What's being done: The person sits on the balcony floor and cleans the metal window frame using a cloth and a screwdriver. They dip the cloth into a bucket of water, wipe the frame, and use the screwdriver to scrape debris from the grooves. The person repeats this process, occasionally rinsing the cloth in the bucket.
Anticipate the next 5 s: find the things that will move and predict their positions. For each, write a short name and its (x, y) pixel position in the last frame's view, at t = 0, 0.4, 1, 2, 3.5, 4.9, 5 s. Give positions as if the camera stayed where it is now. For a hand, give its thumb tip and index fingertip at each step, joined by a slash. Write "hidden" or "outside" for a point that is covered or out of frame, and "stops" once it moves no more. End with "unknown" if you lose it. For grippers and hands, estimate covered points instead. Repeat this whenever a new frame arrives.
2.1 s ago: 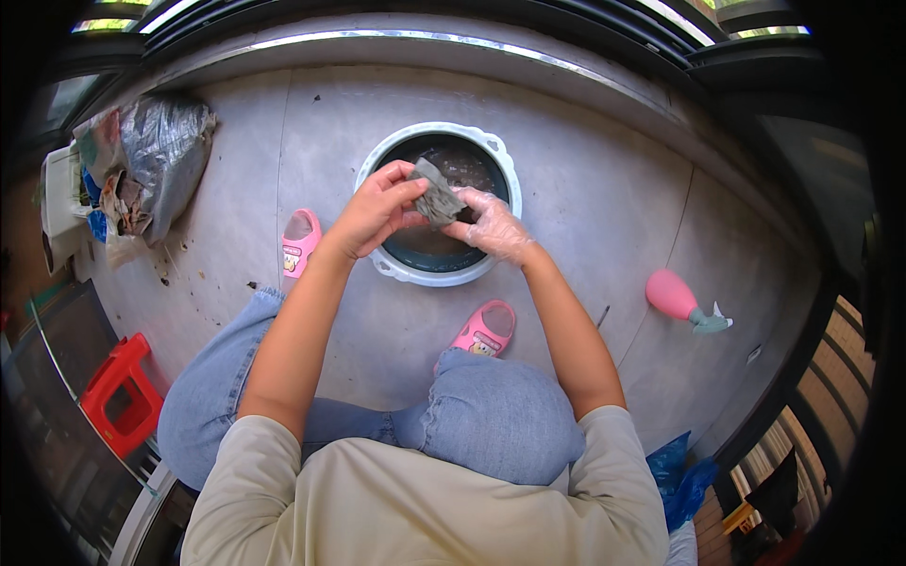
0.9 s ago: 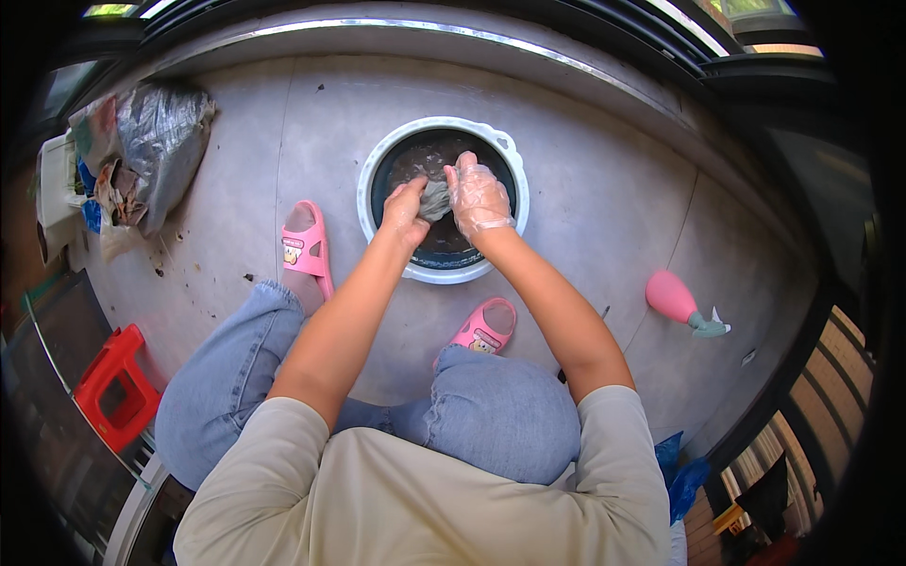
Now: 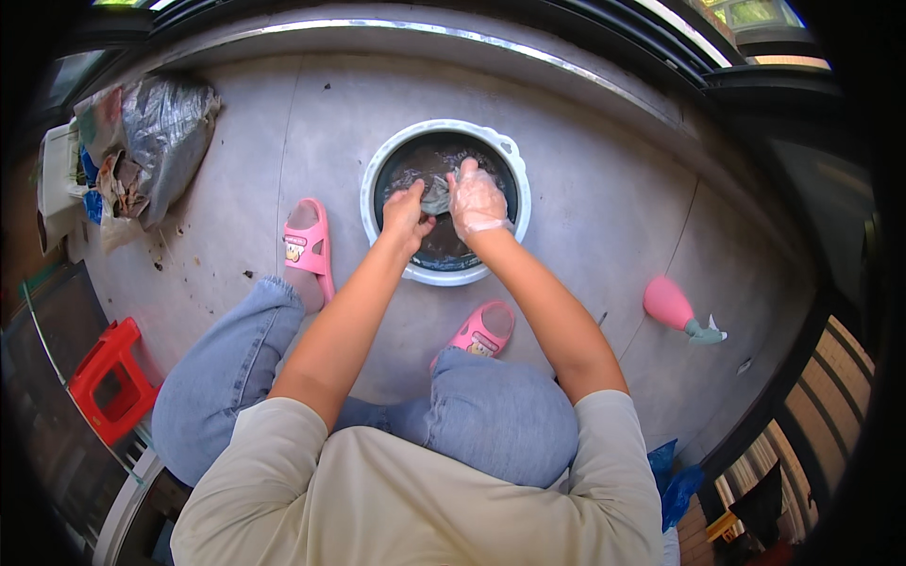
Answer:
grey-green cloth: (436, 198) (425, 208) (441, 199) (455, 204) (469, 166) (559, 69) (551, 69)
screwdriver with black and yellow handle: (602, 320) (602, 320) (602, 320) (602, 320) (582, 340) (700, 166) (703, 168)
left hand: (419, 186)/(418, 183) (429, 178)/(440, 192) (427, 210)/(438, 179) (479, 217)/(451, 210) (471, 147)/(482, 150) outside outside
right hand: (449, 179)/(460, 176) (403, 220)/(416, 213) (453, 205)/(448, 185) (429, 238)/(446, 245) (563, 354)/(573, 351) (616, 147)/(618, 131) (619, 151)/(622, 133)

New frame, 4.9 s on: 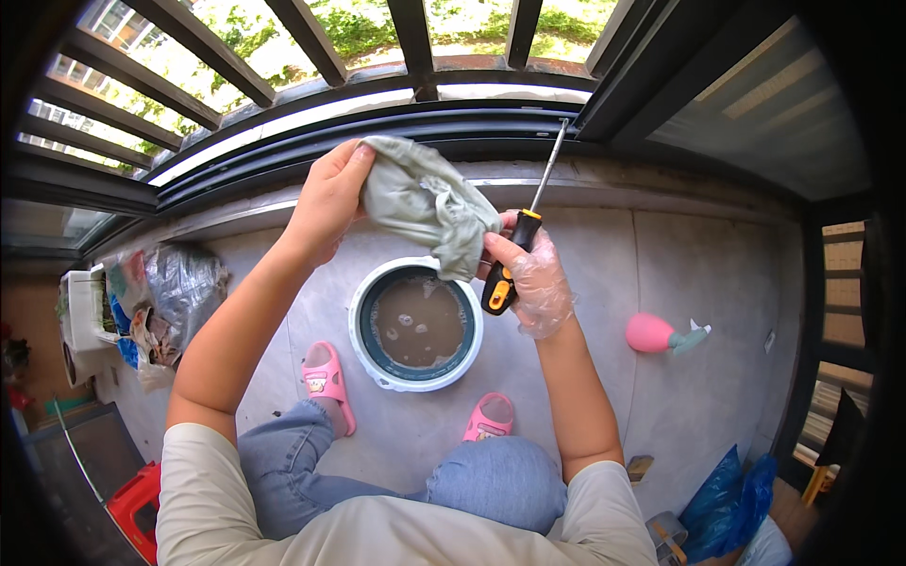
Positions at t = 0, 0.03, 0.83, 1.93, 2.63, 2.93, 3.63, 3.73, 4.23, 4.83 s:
grey-green cloth: (429, 202) (424, 205) (526, 237) (575, 278) (476, 137) (483, 126) (481, 134) (483, 135) (416, 129) (492, 126)
screwdriver with black and yellow handle: (529, 218) (534, 218) (633, 188) (732, 267) (573, 114) (570, 133) (579, 147) (580, 146) (503, 131) (573, 145)
left hand: (371, 146)/(396, 149) (366, 152)/(388, 152) (528, 193)/(544, 205) (496, 300)/(492, 306) (421, 124)/(414, 109) (430, 121)/(433, 108) (524, 155)/(534, 134) (531, 156)/(536, 133) (453, 150)/(450, 131) (472, 151)/(481, 126)
right hand: (488, 236)/(494, 221) (492, 237)/(497, 222) (560, 223)/(570, 165) (646, 255)/(665, 247) (565, 136)/(572, 126) (560, 160)/(577, 139) (588, 163)/(589, 141) (592, 163)/(591, 141) (534, 163)/(516, 139) (591, 167)/(585, 137)

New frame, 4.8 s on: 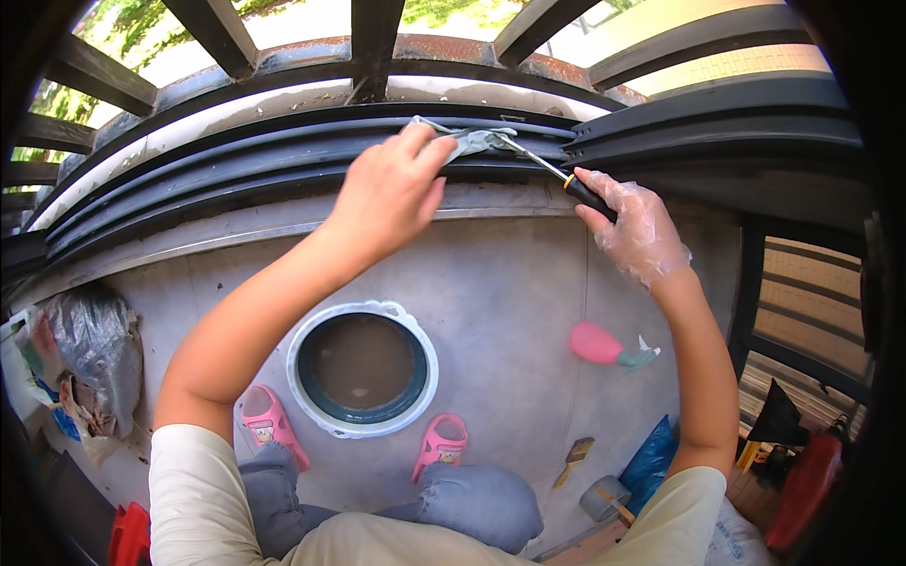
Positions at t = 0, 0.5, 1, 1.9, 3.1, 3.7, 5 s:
grey-green cloth: (463, 141) (340, 145) (328, 146) (229, 163) (216, 164) (101, 216) (80, 231)
screwdriver with black and yellow handle: (562, 175) (560, 173) (564, 172) (375, 155) (384, 159) (193, 181) (107, 222)
left hand: (433, 177)/(450, 144) (410, 182)/(427, 160) (439, 177)/(432, 133) (199, 180)/(196, 157) (164, 177)/(173, 166) (71, 238)/(76, 219) (77, 240)/(77, 227)
right hand: (582, 211)/(580, 171) (578, 209)/(575, 169) (584, 200)/(579, 164) (409, 185)/(392, 143) (409, 191)/(401, 145) (211, 197)/(204, 165) (118, 238)/(116, 209)

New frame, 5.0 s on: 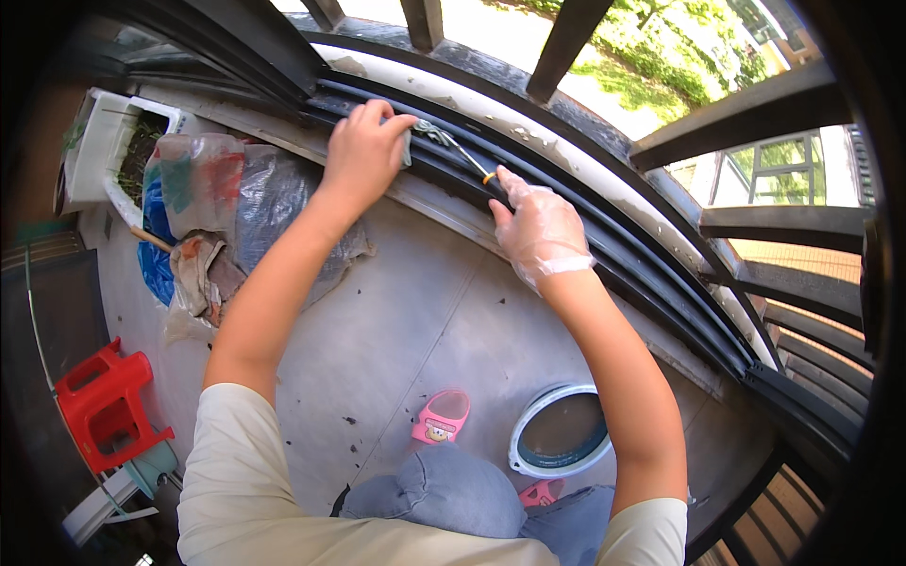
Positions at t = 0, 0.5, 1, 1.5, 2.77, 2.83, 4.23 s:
grey-green cloth: (423, 133) (363, 108) (328, 98) (325, 97) (329, 106) (330, 107) (355, 121)
screwdriver with black and yellow handle: (483, 171) (430, 147) (362, 113) (379, 117) (363, 110) (363, 110) (364, 91)
left hand: (401, 134)/(411, 120) (339, 129)/(347, 109) (325, 107)/(321, 91) (326, 113)/(322, 92) (343, 130)/(316, 99) (343, 130)/(317, 99) (368, 132)/(336, 106)
right hand: (497, 206)/(504, 172) (441, 176)/(452, 146) (374, 128)/(384, 122) (395, 136)/(405, 115) (374, 133)/(387, 112) (371, 133)/(384, 110) (389, 100)/(381, 80)

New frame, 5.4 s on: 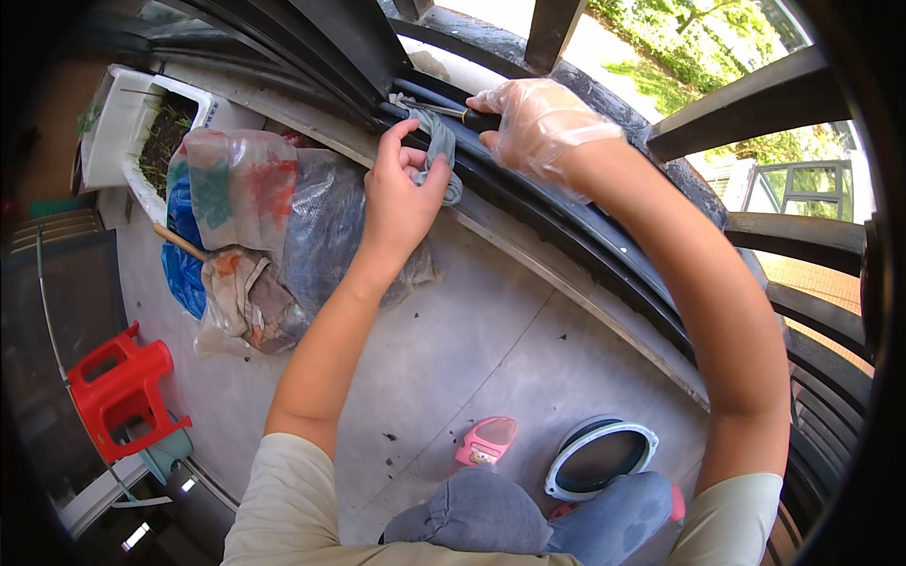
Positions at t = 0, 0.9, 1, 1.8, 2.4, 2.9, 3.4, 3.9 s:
grey-green cloth: (439, 140) (421, 134) (423, 132) (418, 124) (428, 143) (459, 152) (421, 132) (483, 157)
screwdriver with black and yellow handle: (459, 113) (446, 134) (448, 131) (438, 132) (443, 119) (467, 119) (465, 119) (550, 167)
left hand: (443, 160)/(419, 126) (421, 157)/(413, 139) (423, 156)/(415, 139) (438, 157)/(431, 141) (431, 162)/(419, 139) (472, 167)/(446, 139) (414, 146)/(405, 100) (472, 184)/(471, 140)
right hand: (492, 134)/(481, 110) (468, 163)/(473, 133) (471, 159)/(474, 130) (454, 155)/(456, 124) (481, 141)/(466, 125) (510, 136)/(493, 123) (513, 113)/(479, 104) (595, 196)/(565, 166)

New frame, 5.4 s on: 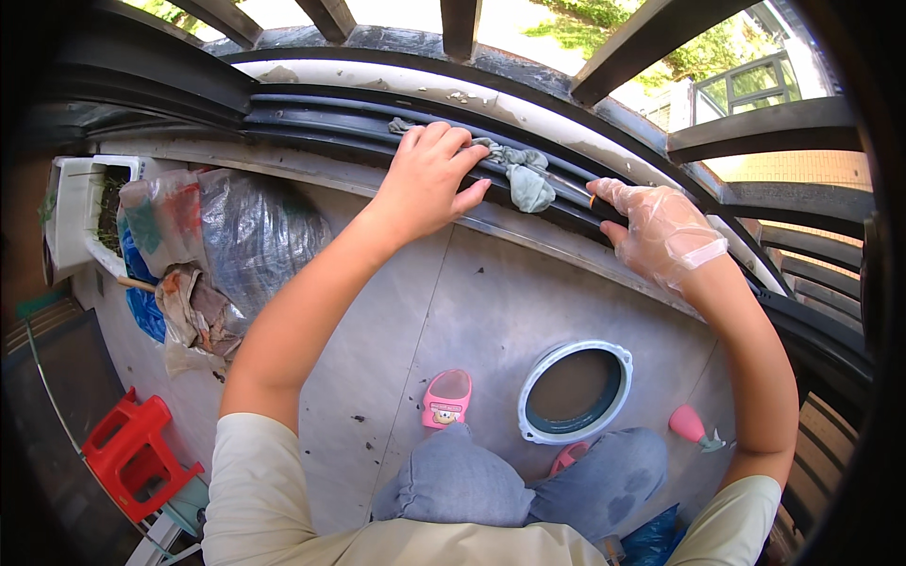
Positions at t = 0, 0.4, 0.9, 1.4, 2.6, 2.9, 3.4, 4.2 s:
grey-green cloth: (512, 167) (494, 159) (436, 141) (405, 137) (379, 112) (358, 106) (331, 98) (412, 111)
screwdriver with black and yellow handle: (585, 197) (566, 179) (472, 147) (495, 159) (568, 238) (620, 308) (634, 362) (633, 371)
left hand: (470, 170)/(478, 148) (408, 135)/(412, 128) (405, 128)/(403, 105) (381, 122)/(365, 103) (380, 120)/(354, 97) (363, 118)/(334, 91) (341, 107)/(304, 84) (426, 116)/(395, 97)
right hand: (613, 225)/(602, 192) (594, 204)/(572, 175) (496, 173)/(476, 145) (526, 186)/(511, 156) (585, 282)/(578, 238) (620, 351)/(626, 310) (627, 403)/(636, 364) (623, 415)/(633, 375)

